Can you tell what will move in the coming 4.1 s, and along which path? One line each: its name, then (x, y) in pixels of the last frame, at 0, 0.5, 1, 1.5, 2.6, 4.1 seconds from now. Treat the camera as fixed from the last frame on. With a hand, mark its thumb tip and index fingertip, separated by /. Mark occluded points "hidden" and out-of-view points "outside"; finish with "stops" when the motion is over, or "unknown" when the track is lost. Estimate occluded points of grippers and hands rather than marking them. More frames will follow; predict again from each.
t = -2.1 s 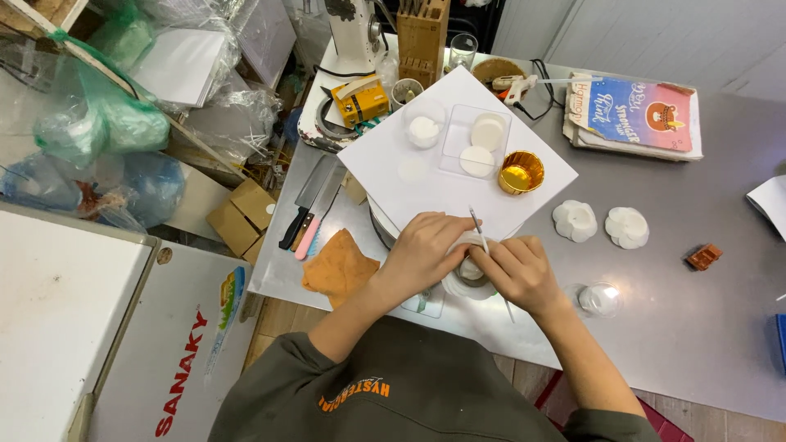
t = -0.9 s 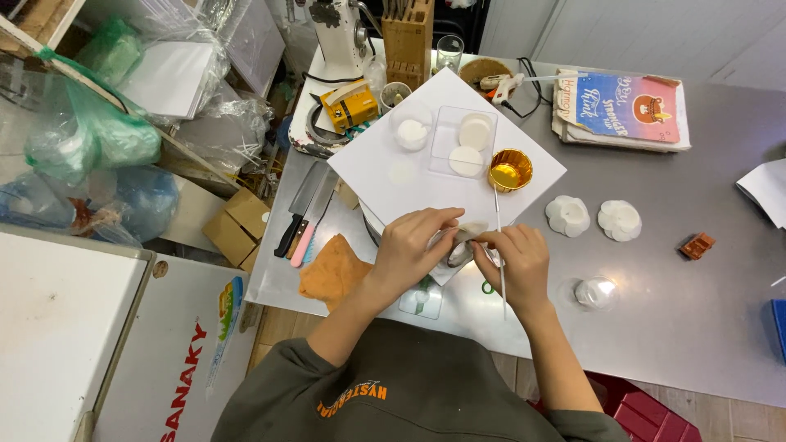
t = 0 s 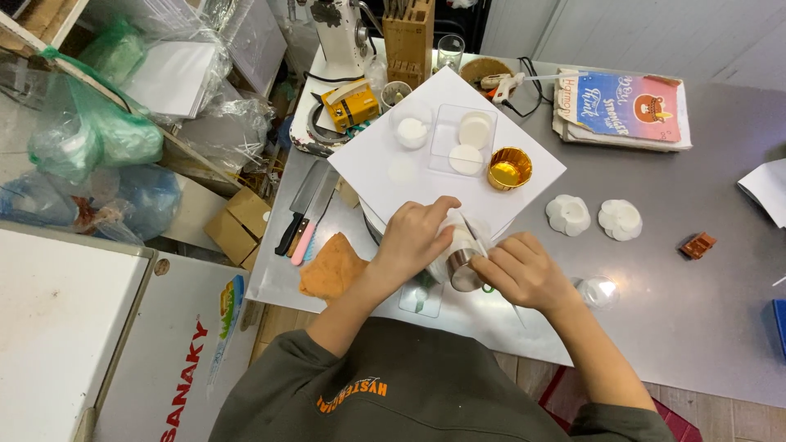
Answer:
white layered paper flower: (450, 247) (433, 228) (452, 241) (463, 250) (423, 250) (455, 263)
thin white brush: (493, 270) (554, 292) (539, 300) (519, 278) (555, 247) (535, 235)
metal ring cutter: (464, 270) (522, 282) (496, 296) stops
left hand: (453, 230)/(456, 205) (422, 217)/(420, 193) (417, 204)/(448, 199) (427, 220)/(451, 203) (387, 243)/(438, 227) (423, 247)/(462, 229)
right hand: (481, 265)/(477, 257) (540, 278)/(543, 277) (519, 282)/(525, 289) (489, 262)/(495, 251) (541, 235)/(548, 226) (483, 233)/(481, 238)

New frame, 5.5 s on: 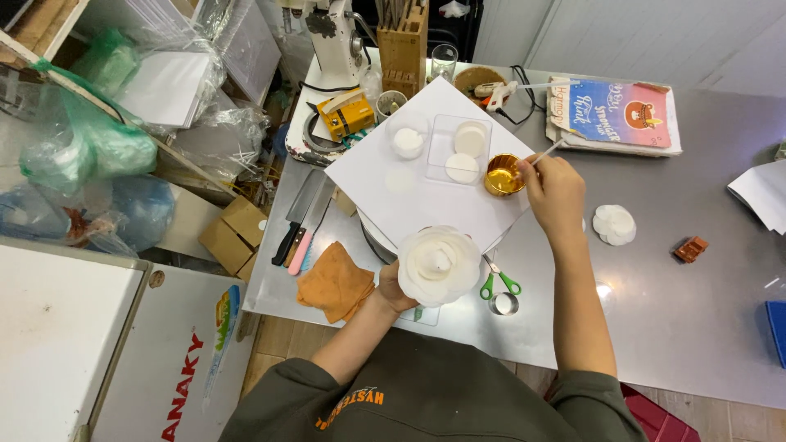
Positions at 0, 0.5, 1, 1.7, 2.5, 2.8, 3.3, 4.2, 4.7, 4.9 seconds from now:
white layered paper flower: (438, 264) (442, 269) (449, 258) (444, 257) (457, 255) (457, 255) (456, 257) (439, 257) (452, 250) (451, 251)
thin white brush: (538, 158) (540, 290) (499, 316) (540, 165) (474, 341) (487, 343) (502, 334) (529, 153) (512, 313) (502, 318)
left hand: (403, 256)/(447, 230) (404, 262)/(452, 233) (410, 250)/(443, 223) (415, 248)/(450, 242) (430, 258)/(452, 222) (428, 259)/(452, 222) (415, 241)/(461, 225) (414, 242)/(451, 238) (426, 237)/(461, 226) (418, 235)/(459, 225)
right hand: (522, 163)/(528, 166) (490, 268)/(491, 261) (461, 285)/(478, 282) (520, 162)/(527, 166) (431, 305)/(446, 289) (438, 309)/(452, 294) (456, 318)/(462, 297) (518, 155)/(524, 159) (465, 298)/(469, 285) (453, 301)/(464, 288)

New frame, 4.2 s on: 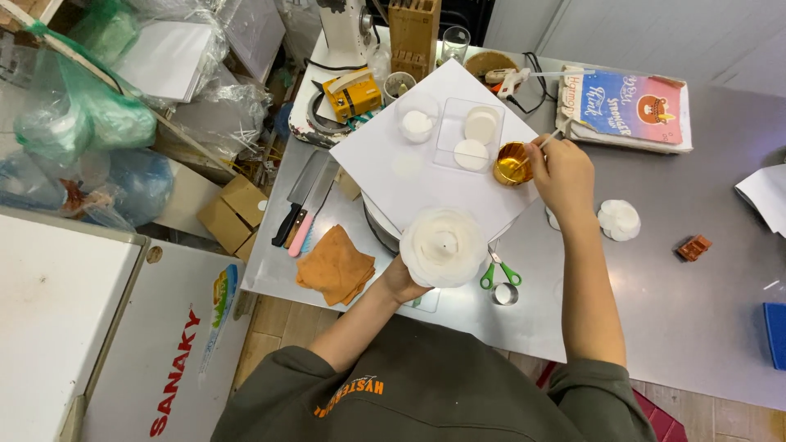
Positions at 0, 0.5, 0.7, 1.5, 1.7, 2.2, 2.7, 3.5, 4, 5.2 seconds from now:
white layered paper flower: (443, 247) (457, 241) (456, 241) (463, 260) (464, 259) (458, 265) (448, 266) (451, 268) (466, 274) hidden
thin white brush: (540, 144) (520, 307) (509, 312) (542, 267) (516, 276) (598, 210) (618, 249) (526, 350) (523, 306) (531, 288)
left hand: (418, 231)/(456, 228) (431, 226)/(467, 217) (423, 224)/(465, 216) (430, 231)/(473, 238) (432, 232)/(476, 240) (435, 235)/(471, 236) (432, 239)/(456, 236) (435, 235)/(467, 235) (436, 273)/(468, 240) unknown
right hand: (530, 145)/(535, 150) (471, 291)/(475, 278) (459, 293)/(470, 280) (509, 268)/(509, 266) (483, 283)/(491, 277) (562, 186)/(563, 192) (588, 230)/(567, 227) (481, 315)/(492, 304) (481, 280)/(488, 275) (523, 272)/(523, 264)

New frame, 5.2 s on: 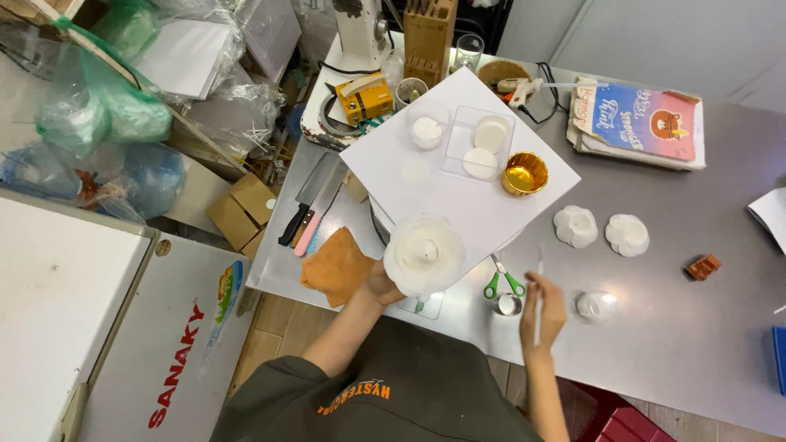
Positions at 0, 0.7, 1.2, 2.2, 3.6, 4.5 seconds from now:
thin white brush: (538, 298) (504, 293) (485, 290) stops
thin white paper petal: hidden hidden hidden (416, 109) (481, 196) (451, 222)
right hand: (531, 282)/(531, 274) (549, 312)/(549, 305) (458, 161)/(447, 150) (426, 107)/(433, 99) (492, 197)/(497, 192) (474, 233)/(459, 218)

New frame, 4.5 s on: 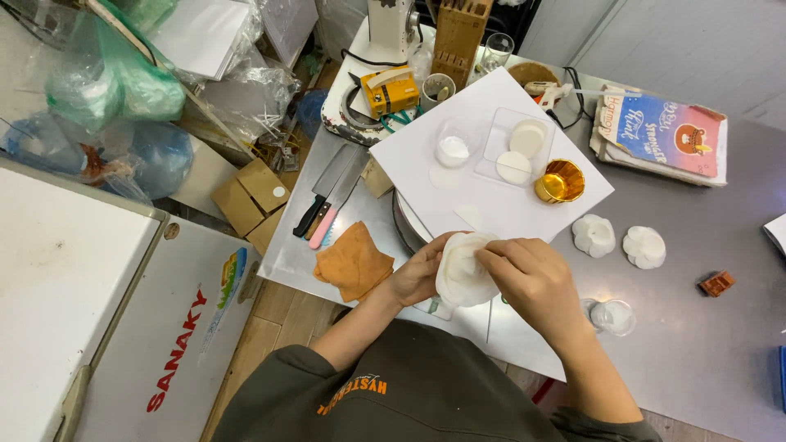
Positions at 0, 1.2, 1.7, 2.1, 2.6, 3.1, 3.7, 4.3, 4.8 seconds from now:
white layered paper flower: (467, 269) hidden hidden hidden hidden hidden (441, 256) stops
thin white paper petal: (469, 214) (469, 214) (472, 206) (472, 203) (474, 207) (478, 218) (460, 239) (453, 243) (463, 244)
right hand: (496, 266)/(482, 252) (466, 218)/(479, 195) (470, 211)/(483, 202) (477, 212)/(481, 198) (479, 209)/(478, 201) (489, 221)/(492, 213) (469, 244)/(473, 239) (465, 253)/(464, 240) (467, 254)/(472, 237)

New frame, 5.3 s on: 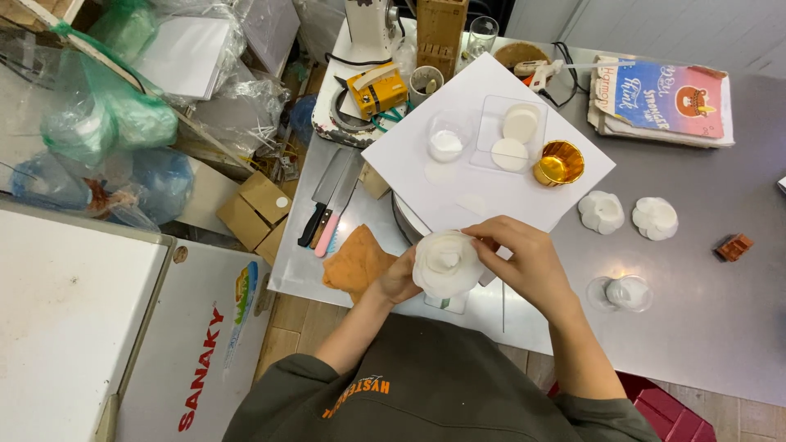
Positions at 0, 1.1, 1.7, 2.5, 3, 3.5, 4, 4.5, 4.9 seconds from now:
white layered paper flower: (447, 263) (427, 263) (438, 263) (434, 261) (440, 267) (431, 265) (434, 254) (444, 257) (443, 262)
thin white paper petal: hidden (480, 203) (442, 248) hidden hidden hidden hidden hidden hidden
thin white paper petal: hidden hidden hidden hidden hidden (480, 204) (477, 213) (448, 242) (443, 250)
left hand: (412, 259)/(453, 235) (367, 258)/(396, 233) (419, 262)/(439, 234) (411, 259)/(437, 232) (408, 253)/(443, 233) (402, 252)/(438, 233) (398, 246)/(432, 229) (411, 249)/(441, 228) (419, 257)/(443, 232)
right hand: (475, 244)/(468, 230) (489, 208)/(491, 198) (454, 253)/(452, 243) (467, 247)/(470, 228) (467, 247)/(462, 239) (478, 214)/(488, 192) (489, 214)/(489, 207) (460, 243)/(458, 236) (460, 259)/(452, 246)

